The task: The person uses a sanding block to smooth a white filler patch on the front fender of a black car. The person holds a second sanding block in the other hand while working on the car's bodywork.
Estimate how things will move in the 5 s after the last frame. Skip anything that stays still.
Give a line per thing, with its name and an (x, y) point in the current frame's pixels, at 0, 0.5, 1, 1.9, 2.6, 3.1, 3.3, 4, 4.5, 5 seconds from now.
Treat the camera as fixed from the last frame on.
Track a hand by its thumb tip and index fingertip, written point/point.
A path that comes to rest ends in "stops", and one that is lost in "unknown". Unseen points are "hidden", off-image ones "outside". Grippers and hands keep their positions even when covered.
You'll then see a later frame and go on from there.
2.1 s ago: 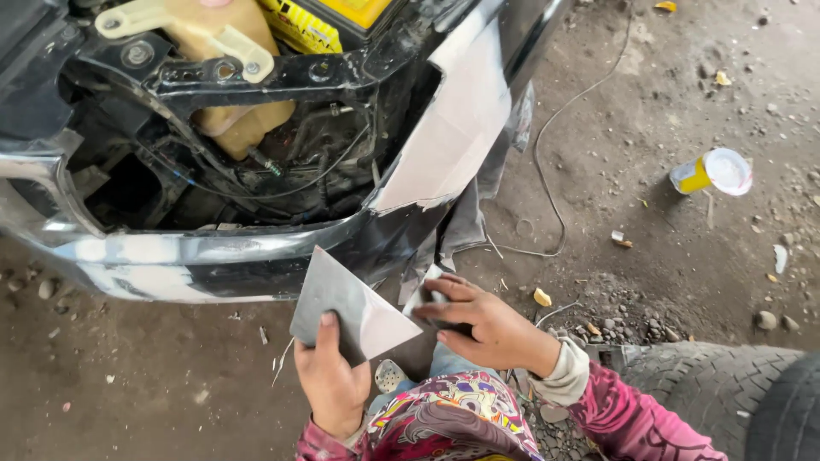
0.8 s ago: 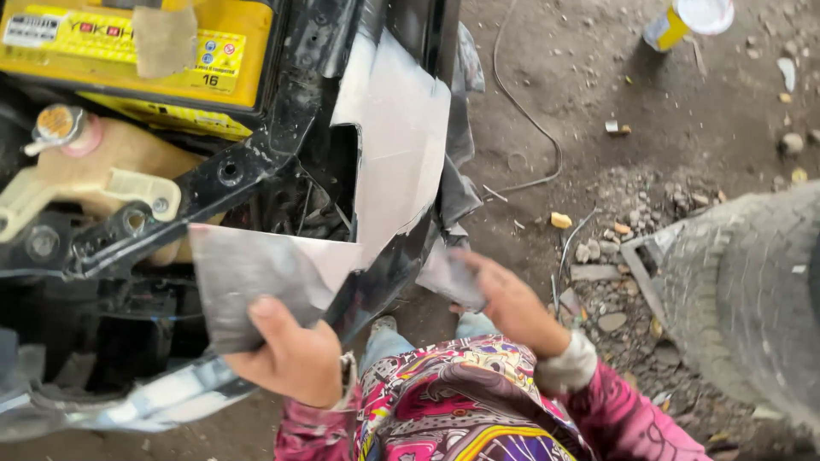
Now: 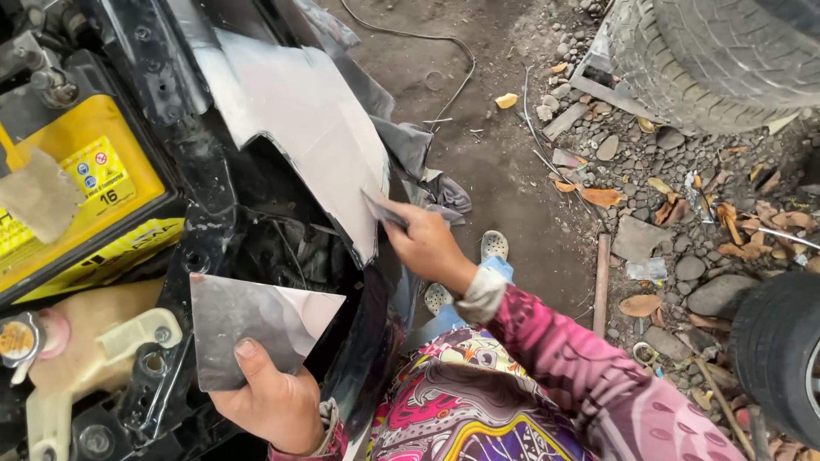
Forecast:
large metal filler spreader with a red-marked corner: (256, 329) (259, 326) (258, 321) (245, 331) (257, 324) (259, 315) (300, 320) (345, 306) (358, 275) (279, 261)
small metal filler spreader: (383, 211) (385, 204) (388, 210) (411, 199) (380, 211) (356, 279) (364, 341) (418, 315) (422, 269) (404, 142)
left hand: (243, 341)/(225, 317) (248, 336)/(229, 310) (247, 331)/(232, 309) (237, 339)/(214, 310) (245, 331)/(226, 308) (252, 330)/(241, 307) (282, 332)/(274, 305) (334, 327)/(325, 296) (354, 288)/(332, 268) (308, 249)/(271, 231)
right hand: (391, 222)/(381, 200) (392, 213)/(384, 190) (390, 224)/(382, 203) (415, 216)/(408, 191) (384, 227)/(374, 198) (370, 304)/(349, 267) (385, 352)/(352, 319) (451, 348)/(414, 332) (450, 293)/(421, 273) (413, 148)/(397, 133)

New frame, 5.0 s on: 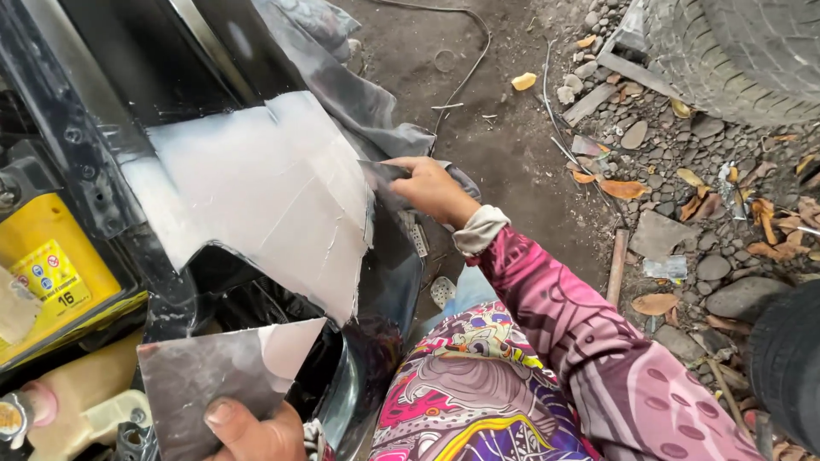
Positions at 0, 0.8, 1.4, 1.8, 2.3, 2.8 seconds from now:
large metal filler spreader with a red-marked corner: (220, 382) (320, 338) (280, 359) (303, 347) (302, 358) (245, 384)
small metal filler spreader: (384, 181) (387, 179) (360, 236) (382, 334) (376, 337) (364, 211)
left hand: (247, 374)/(218, 335) (312, 345)/(300, 308) (269, 367)/(257, 326) (288, 360)/(269, 316) (298, 364)/(291, 340) (234, 393)/(222, 364)
right hand: (394, 188)/(378, 169) (397, 192)/(381, 168) (363, 255)/(353, 219) (415, 340)/(371, 314) (412, 357)/(367, 345) (377, 229)/(357, 206)

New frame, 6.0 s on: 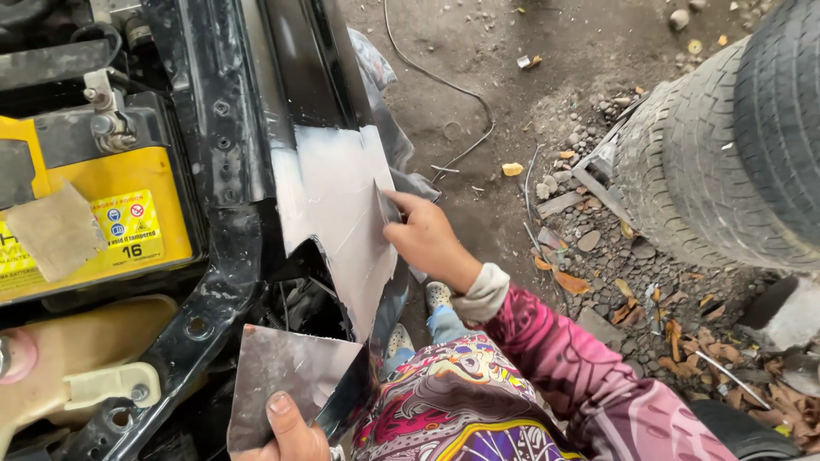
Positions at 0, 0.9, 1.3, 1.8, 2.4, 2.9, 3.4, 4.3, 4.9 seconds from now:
large metal filler spreader with a red-marked corner: hidden (310, 357) (328, 355) (338, 347) (360, 330) (390, 302) (398, 291) stops
small metal filler spreader: (388, 209) (409, 186) (421, 335) (448, 299) (443, 191) (439, 171) (424, 181) (412, 132) (415, 124)
right hand: (394, 229)/(381, 196) (412, 220)/(391, 183) (462, 370)/(415, 355) (474, 316)/(440, 287) (455, 197)/(438, 182) (449, 173)/(431, 161) (438, 185)/(416, 169) (412, 129)/(401, 126) (418, 123)/(406, 114)

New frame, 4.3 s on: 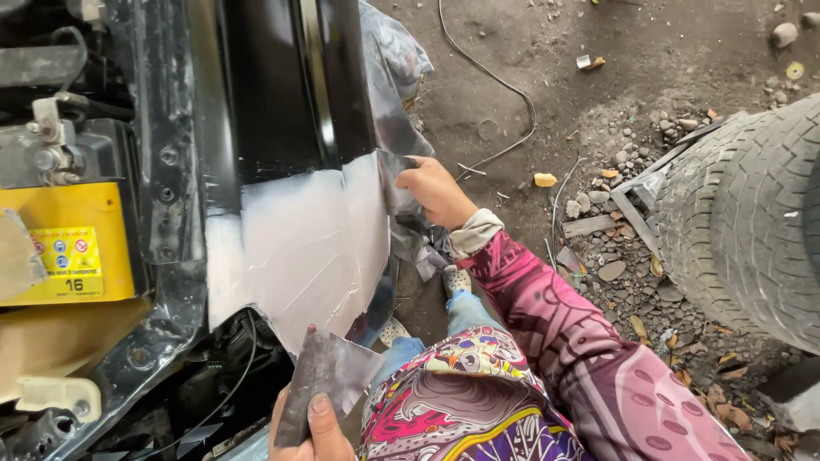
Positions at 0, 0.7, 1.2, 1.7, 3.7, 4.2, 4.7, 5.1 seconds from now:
large metal filler spreader with a red-marked corner: (328, 380) (326, 378) (304, 395) (257, 419) hidden hidden (245, 445) (297, 436)
small metal filler spreader: (397, 181) (404, 172) (387, 180) (370, 293) (429, 237) (408, 249) (394, 272) (342, 452)
left hand: (319, 390)/(314, 370) (317, 392)/(317, 368) (291, 411)/(296, 381) (246, 432)/(245, 386) unknown
right hand: (397, 178)/(388, 171) (407, 172)/(396, 159) (390, 184)/(380, 150) (376, 326)/(347, 288) (437, 260)/(429, 231) (421, 263)/(407, 237) (408, 292)/(396, 258) outside

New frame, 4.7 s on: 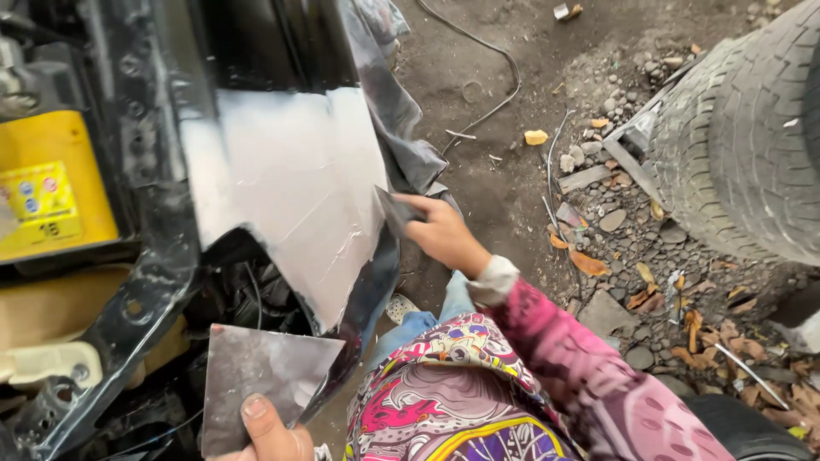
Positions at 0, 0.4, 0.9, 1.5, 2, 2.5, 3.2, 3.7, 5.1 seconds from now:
large metal filler spreader with a red-marked corner: (265, 382) (318, 373) (378, 380) (445, 440) (466, 342) (591, 205) (601, 306) (539, 318) (427, 191)
small metal filler spreader: (396, 213) (369, 373) (420, 365) (444, 352) (464, 264) (492, 231) (526, 328) (494, 374) (396, 321)
left hand: (254, 396)/(232, 348) (300, 386)/(292, 347) (342, 378)/(346, 336) (413, 424)/(421, 381) (445, 342)/(456, 315) (538, 285)/(488, 261) (512, 359)/(485, 338) (503, 395)/(472, 380) (397, 350)/(389, 346)
right hand: (413, 230)/(396, 198) (429, 408)/(368, 383) (481, 403)/(450, 335) (500, 368)/(466, 325) (558, 307)/(511, 285) (617, 226)/(605, 205) (622, 314)/(584, 287) (580, 316)/(534, 342) (447, 199)/(430, 230)

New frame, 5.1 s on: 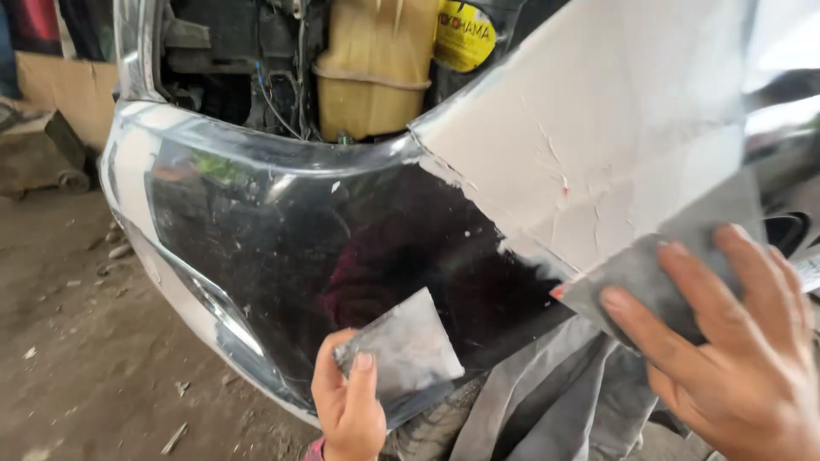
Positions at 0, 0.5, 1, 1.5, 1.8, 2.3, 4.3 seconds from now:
large metal filler spreader with a red-marked corner: (673, 271) (547, 207) (552, 194) (569, 223) (578, 236) (613, 277) (646, 395)
small metal filler spreader: (402, 348) (416, 357) (411, 353) (403, 360) (399, 357) (407, 357) (500, 365)
left hand: (360, 359)/(362, 348) (381, 359)/(380, 346) (379, 354)/(380, 340) (370, 357)/(371, 344) (366, 357)/(367, 343) (374, 354)/(374, 339) (478, 398)/(478, 367)
right hand: (656, 332)/(612, 300) (553, 240)/(479, 215) (561, 245)/(484, 206) (572, 277)/(496, 238) (585, 292)/(506, 255) (616, 323)/(540, 282) outside/(656, 422)

